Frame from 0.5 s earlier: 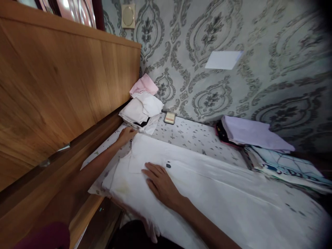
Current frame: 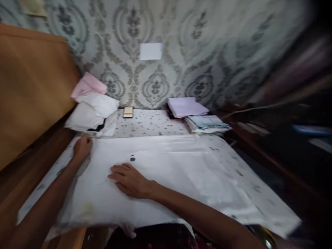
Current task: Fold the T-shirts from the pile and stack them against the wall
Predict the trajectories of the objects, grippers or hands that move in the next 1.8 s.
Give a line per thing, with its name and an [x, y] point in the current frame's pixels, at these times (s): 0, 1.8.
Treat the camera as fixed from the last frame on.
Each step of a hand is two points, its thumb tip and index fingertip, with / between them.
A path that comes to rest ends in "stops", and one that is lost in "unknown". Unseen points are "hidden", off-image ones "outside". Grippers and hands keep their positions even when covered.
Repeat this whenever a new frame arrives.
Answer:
right hand: [117, 182]/[110, 176] [234, 183]/[229, 172]

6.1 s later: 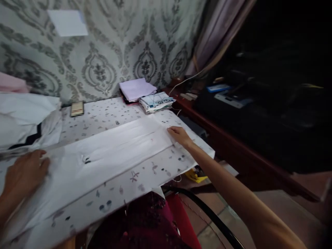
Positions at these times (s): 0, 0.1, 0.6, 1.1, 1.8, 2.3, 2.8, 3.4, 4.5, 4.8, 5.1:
white T-shirt: [106, 158] [108, 157] [104, 150] [117, 142] [116, 140] [116, 141] [114, 140] [110, 141] [120, 151] [111, 151] [108, 152]
left hand: [52, 158]/[48, 157] [65, 152]/[64, 150] [149, 136]/[150, 137] [160, 130]/[163, 129] [160, 122]/[162, 124] [162, 124]/[165, 125] [162, 125]/[164, 127] [155, 125]/[157, 124] [83, 166]/[81, 155] [10, 201]/[8, 214] [6, 218]/[3, 231]
right hand: [167, 129]/[170, 134] [168, 128]/[172, 134] [171, 132]/[170, 129] [177, 136]/[172, 129] [176, 136]/[171, 136] [176, 135]/[171, 134] [169, 129]/[165, 129] [170, 128]/[166, 128] [146, 137]/[143, 127] [91, 164]/[87, 155] [56, 180]/[58, 167]

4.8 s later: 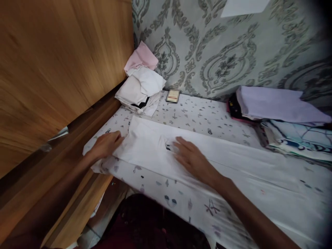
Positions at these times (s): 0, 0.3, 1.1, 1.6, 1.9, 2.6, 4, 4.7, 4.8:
white T-shirt: [207, 163] [201, 159] [194, 150] [197, 154] [199, 158] [188, 158] [198, 158] [215, 167] [210, 164]
left hand: [125, 138]/[120, 144] [121, 146]/[116, 151] [128, 141]/[130, 135] [144, 135]/[141, 126] [140, 131]/[136, 121] [135, 129]/[135, 121] [288, 163]/[293, 167] [293, 156]/[294, 164] [267, 146]/[270, 153]
right hand: [176, 155]/[172, 142] [145, 144]/[146, 134] [146, 144]/[146, 134] [147, 143]/[146, 134] [147, 144]/[147, 134] [209, 157]/[206, 144] outside outside [311, 224]/[309, 224]

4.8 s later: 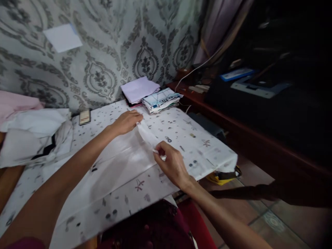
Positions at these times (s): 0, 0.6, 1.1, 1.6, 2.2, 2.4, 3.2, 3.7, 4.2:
white T-shirt: [109, 163] [95, 172] [90, 174] [89, 174] [89, 173] [90, 172] [89, 175] [97, 167] [99, 165]
left hand: [135, 122]/[139, 125] [94, 147]/[102, 148] [86, 156]/[94, 155] [98, 179]/[100, 159] [101, 187]/[99, 159] [101, 187]/[100, 159] [81, 180]/[89, 169] [118, 130]/[121, 129] [124, 128]/[124, 128]
right hand: [156, 153]/[156, 153] [110, 183]/[108, 188] [102, 191]/[99, 196] [99, 199]/[96, 201] [136, 182]/[137, 174] [141, 180]/[144, 174] [85, 203]/[89, 178] [81, 212]/[85, 182] [82, 210]/[85, 181]

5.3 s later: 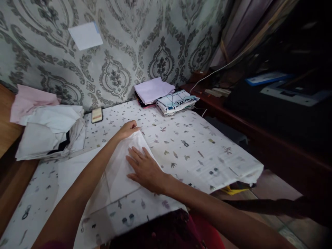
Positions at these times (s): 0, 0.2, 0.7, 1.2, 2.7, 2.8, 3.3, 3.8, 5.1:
white T-shirt: [113, 169] [114, 169] [109, 176] [109, 174] [107, 176] [106, 176] [77, 191] [71, 189] [78, 186]
left hand: [139, 129]/[135, 130] [139, 128]/[137, 129] [120, 153]/[114, 143] [104, 146]/[105, 146] [115, 160]/[108, 150] [112, 160]/[108, 150] [57, 160]/[79, 164] [51, 183]/[58, 171] [86, 174]/[87, 159]
right hand: [125, 177]/[124, 159] [129, 179]/[128, 162] [130, 178]/[128, 163] [122, 181]/[120, 168] [136, 157]/[142, 154] [127, 157]/[132, 153] [64, 187]/[63, 178] [40, 215]/[35, 206] [94, 147]/[96, 149]

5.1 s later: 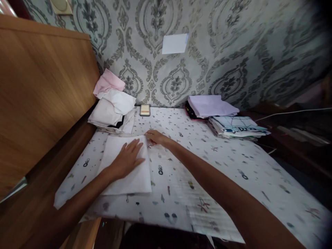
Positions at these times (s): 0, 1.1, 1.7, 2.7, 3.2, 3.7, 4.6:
white T-shirt: [126, 163] [124, 163] [125, 162] [121, 165] [163, 162] [166, 161] [230, 92]
left hand: [140, 157]/[140, 144] [146, 211]/[157, 194] [120, 144]/[121, 137] [118, 141]/[116, 138] [141, 164]/[140, 160] [153, 156]/[152, 152] [218, 95]/[213, 89]
right hand: [144, 136]/[145, 139] [146, 139]/[145, 138] [110, 200]/[101, 188] [137, 174]/[138, 167] [191, 143]/[187, 148] [189, 178]/[181, 165] [254, 98]/[251, 92]

